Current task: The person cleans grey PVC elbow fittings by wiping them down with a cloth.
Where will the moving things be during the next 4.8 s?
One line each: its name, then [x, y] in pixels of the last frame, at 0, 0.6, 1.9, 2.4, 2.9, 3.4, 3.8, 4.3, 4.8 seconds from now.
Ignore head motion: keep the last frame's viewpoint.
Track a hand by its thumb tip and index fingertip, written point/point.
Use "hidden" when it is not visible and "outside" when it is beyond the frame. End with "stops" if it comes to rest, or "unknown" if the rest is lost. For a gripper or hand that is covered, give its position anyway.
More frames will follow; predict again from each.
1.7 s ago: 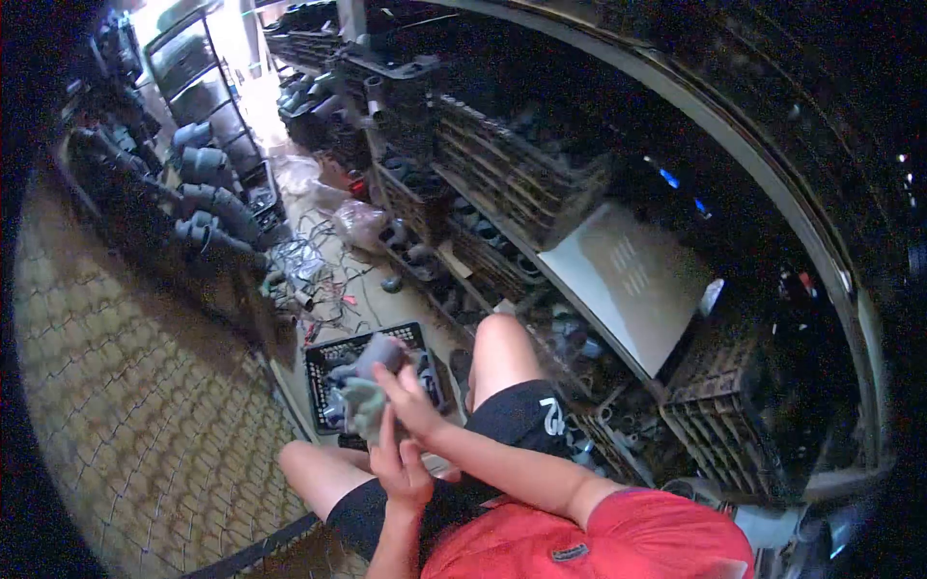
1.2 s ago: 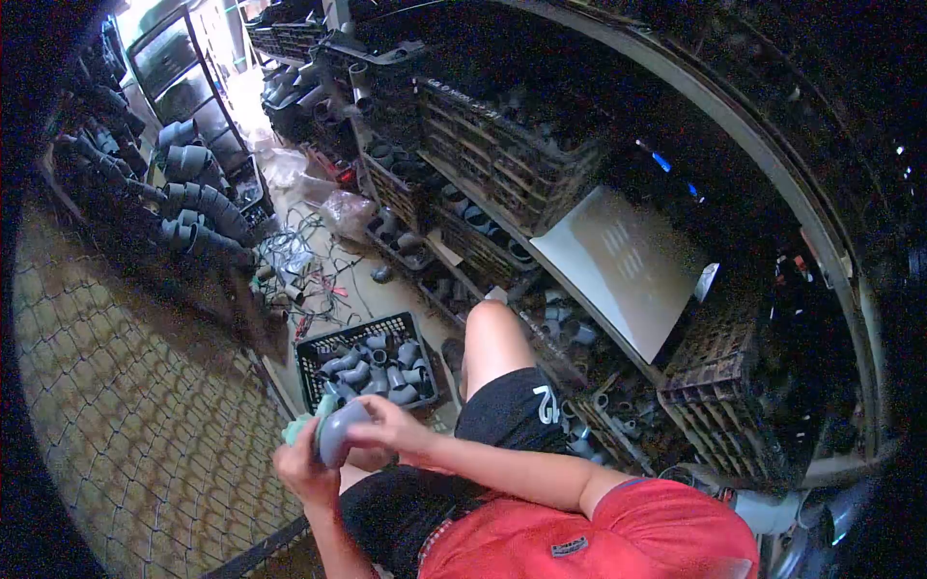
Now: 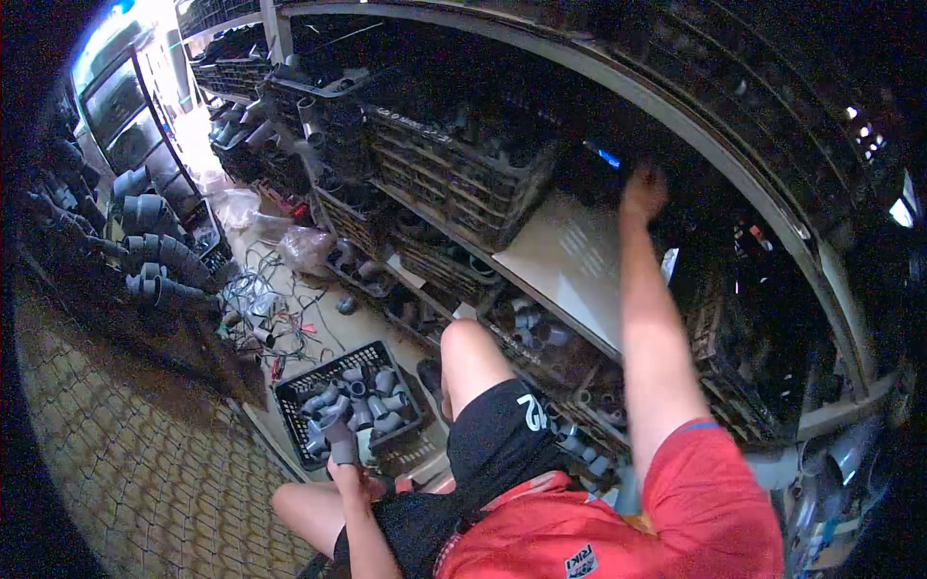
green cloth: hidden hidden hidden [360, 418] [372, 465] [351, 467] [333, 467] [367, 449] [367, 448]
grey PVC elbow fitting: [342, 441] [365, 431] [352, 418] hidden hidden hidden hidden hidden hidden
grey PVC elbow fitting: hidden hidden hidden [590, 252] [398, 460] [425, 495] [374, 430] [386, 444] [389, 453]
left hand: [354, 448]/[357, 446] [369, 436]/[370, 432] [353, 429]/[344, 435] [352, 414]/[343, 410] [397, 477]/[386, 465] [426, 495]/[393, 460] [312, 483]/[312, 462] [375, 475]/[369, 453] [386, 455]/[388, 455]
right hand: [641, 166]/[644, 164] [659, 178]/[668, 168] [594, 217]/[612, 199] [585, 268]/[596, 245] [396, 443]/[386, 442] [390, 478]/[393, 496] [378, 421]/[364, 413] [386, 402]/[369, 416] [383, 406]/[375, 407]

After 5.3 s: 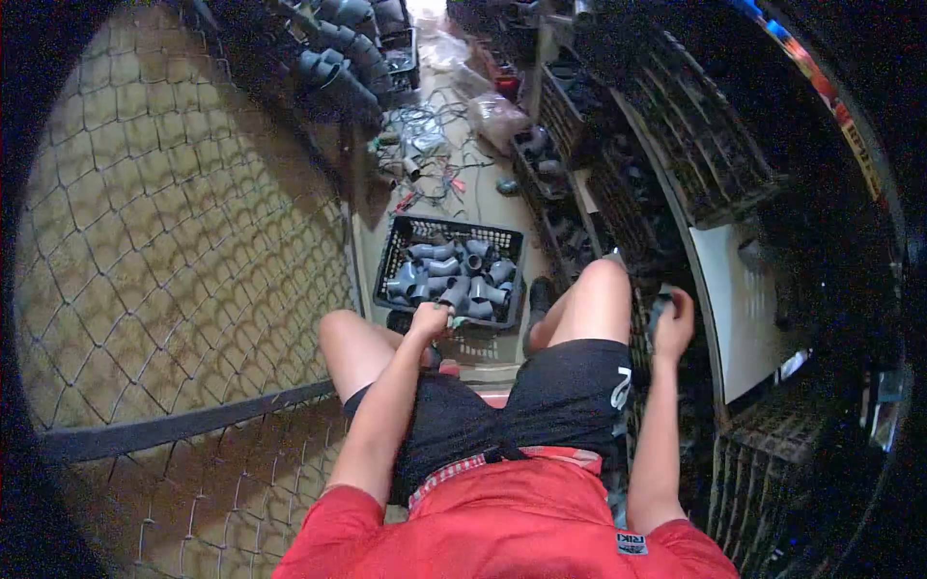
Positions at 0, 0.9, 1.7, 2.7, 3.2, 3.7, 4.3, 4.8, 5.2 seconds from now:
green cloth: [452, 318] [439, 285] hidden [501, 366] [511, 372] [441, 307] [460, 291] [474, 286] [465, 366]
grey PVC elbow fitting: [785, 311] [626, 343] [508, 404] [503, 343] [523, 362] [438, 292] hidden hidden hidden
grey PVC elbow fitting: hidden hidden hidden hidden hidden hidden [782, 289] [607, 313] [488, 370]
left hand: [449, 310]/[449, 318] [442, 284]/[436, 283] [524, 422]/[540, 372] [488, 370]/[495, 332] [517, 392]/[516, 375] [448, 311]/[445, 316] [465, 296]/[464, 299] [488, 301]/[463, 277] [493, 397]/[487, 370]
right hand: [666, 303]/[670, 289] [649, 326]/[632, 315] [497, 375]/[493, 386] [517, 312]/[503, 315] [541, 349]/[530, 311] [764, 275]/[783, 263] [775, 297]/[798, 290] [613, 338]/[617, 308] [496, 386]/[487, 343]

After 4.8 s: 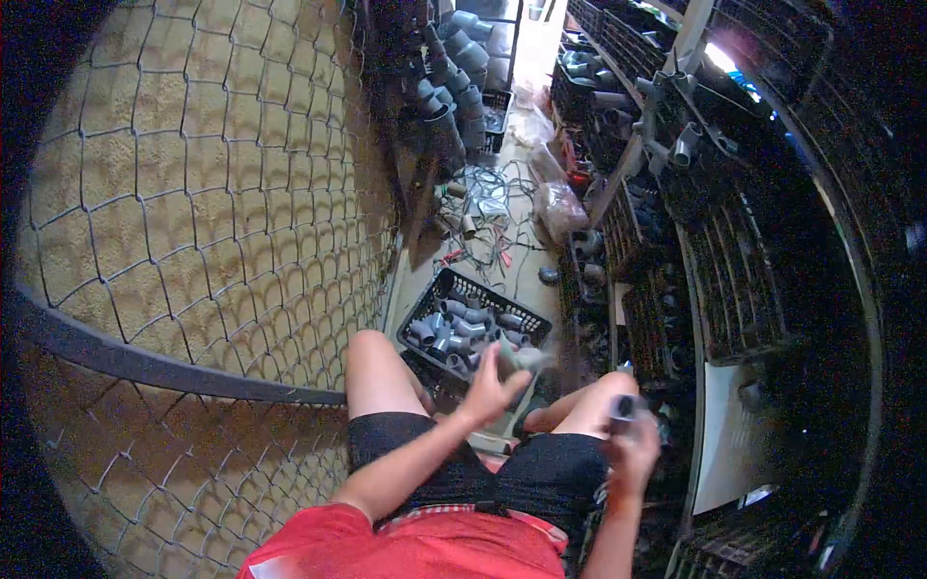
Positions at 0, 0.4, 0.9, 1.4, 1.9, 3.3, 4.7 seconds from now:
green cloth: [519, 362] [493, 427] [516, 466] [508, 434] [524, 440] [520, 458] [536, 430]
grey PVC elbow fitting: [623, 415] [512, 436] [532, 461] [573, 488] [548, 425] [539, 439] [566, 422]
left hand: [528, 379]/[510, 351] [509, 460]/[510, 435] [532, 488]/[542, 471] [512, 472]/[509, 464] [523, 447]/[519, 425] [536, 467]/[540, 427] [548, 461]/[542, 410]
right hand: [622, 437]/[632, 414] [514, 451]/[520, 413] [532, 458]/[528, 446] [576, 457]/[544, 475] [559, 426]/[546, 410] [554, 414]/[534, 415] [598, 404]/[564, 398]

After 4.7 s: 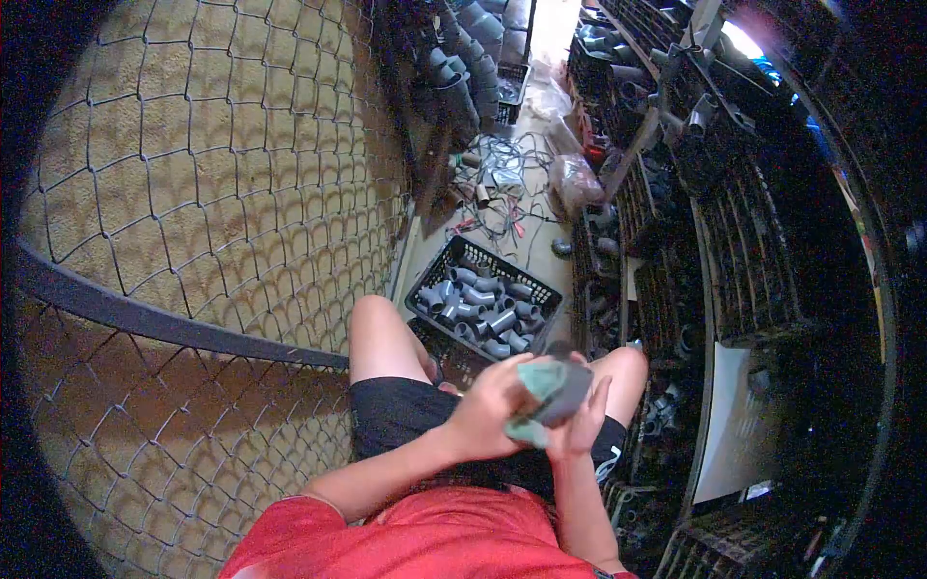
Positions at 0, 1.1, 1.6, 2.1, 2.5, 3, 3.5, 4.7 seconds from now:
green cloth: [535, 397] [491, 356] [475, 336] [482, 346] [537, 348] [561, 386] hidden [516, 412]
grey PVC elbow fitting: [566, 391] [485, 325] hidden hidden hidden hidden hidden hidden
grey PVC elbow fitting: [763, 381] [763, 381] [763, 381] [761, 383] [626, 431] [551, 408] [545, 408] [548, 387]
left hand: [545, 430]/[542, 376] [492, 328]/[483, 343] [474, 317]/[474, 320] [486, 322]/[484, 324] [536, 335]/[527, 321] [555, 383]/[556, 373] [541, 437]/[558, 412] [524, 407]/[540, 378]
right hand: [601, 374]/[566, 365] [764, 394]/[781, 388] [764, 408]/[779, 414] [755, 385]/[776, 384] [649, 427]/[652, 409] [577, 378]/[559, 362] [545, 403]/[541, 391] [577, 385]/[548, 369]

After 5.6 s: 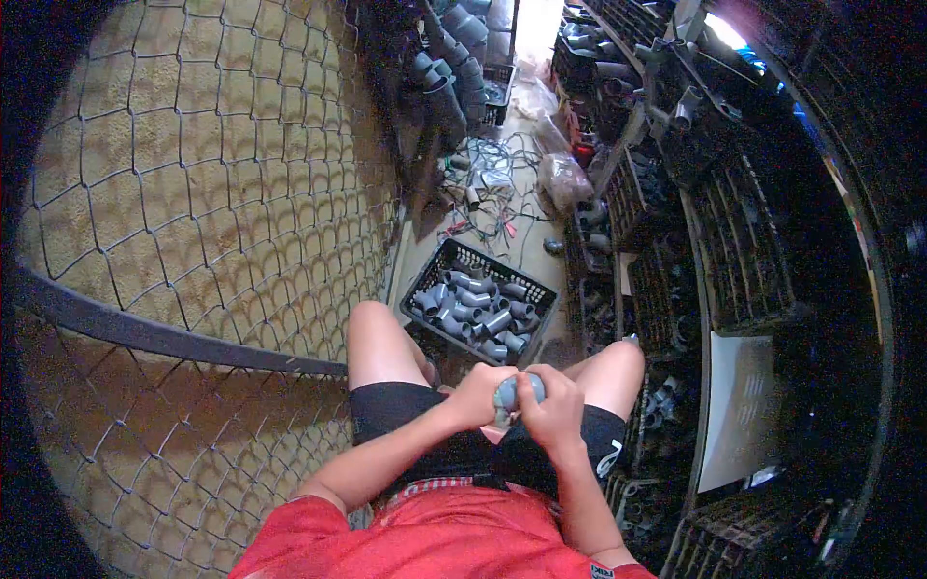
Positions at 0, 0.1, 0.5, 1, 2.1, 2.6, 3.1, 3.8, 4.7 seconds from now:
green cloth: [501, 407] [499, 407] [480, 343] [479, 318] [551, 360] [509, 367] [521, 372] hidden [513, 422]
grey PVC elbow fitting: [523, 389] [526, 395] [485, 321] hidden hidden hidden hidden hidden hidden
grey PVC elbow fitting: hidden hidden hidden hidden [571, 393] [552, 386] [557, 378] [546, 382] [573, 378]
left hand: [518, 403]/[517, 391] [529, 414]/[529, 410] [486, 338]/[493, 340] [479, 322]/[489, 314] [532, 391]/[537, 375] [521, 415]/[515, 391] [501, 397]/[518, 374] [543, 428]/[551, 386] [523, 405]/[532, 382]
right hand: [521, 377]/[528, 375] [522, 384]/[532, 378] [728, 381]/[737, 370] [775, 381]/[797, 388] [560, 411]/[577, 372] [568, 402]/[564, 359] [577, 383]/[552, 365] [576, 376]/[574, 348] [598, 366]/[574, 345]

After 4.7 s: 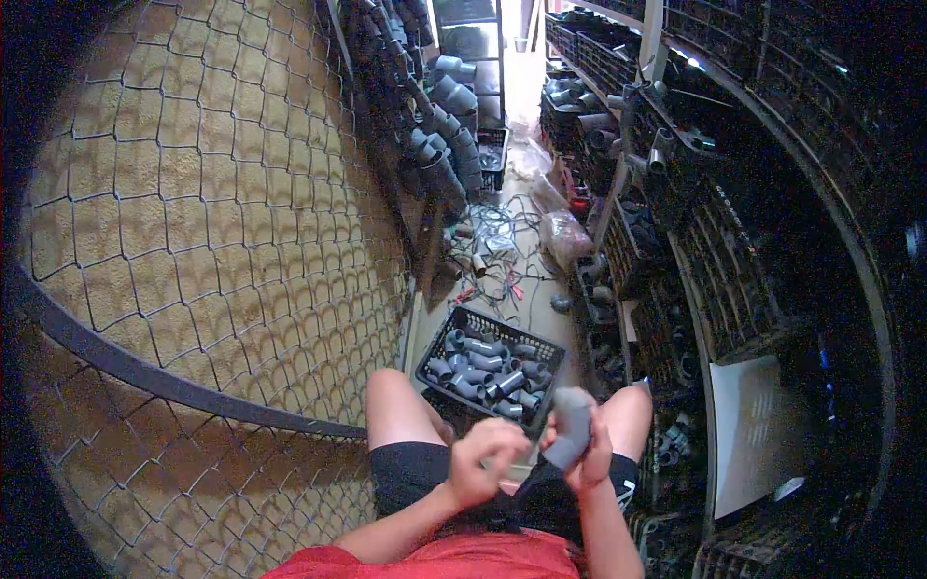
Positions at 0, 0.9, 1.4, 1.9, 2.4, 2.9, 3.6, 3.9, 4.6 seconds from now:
green cloth: [516, 469] [545, 434] [529, 444] [509, 418] [496, 402] [488, 391] [495, 382] [543, 431] [529, 441]
grey PVC elbow fitting: [571, 426] [564, 408] [569, 426] [535, 437] [546, 423] hidden hidden hidden hidden
grey PVC elbow fitting: hidden hidden hidden hidden hidden hidden [766, 430] [574, 443] [554, 448]
left hand: [524, 453]/[531, 432] [550, 447]/[542, 398] [545, 456]/[546, 421] [535, 441]/[537, 433] [557, 423]/[558, 427] [490, 384]/[491, 384] [514, 383]/[505, 383] [559, 443]/[553, 413] [529, 457]/[531, 432]
right hand: [593, 412]/[570, 395] [586, 395]/[576, 385] [598, 409]/[571, 401] [590, 403]/[574, 406] [594, 391]/[588, 392] [779, 379]/[802, 383] [774, 439]/[777, 428] [617, 442]/[598, 431] [583, 421]/[566, 428]

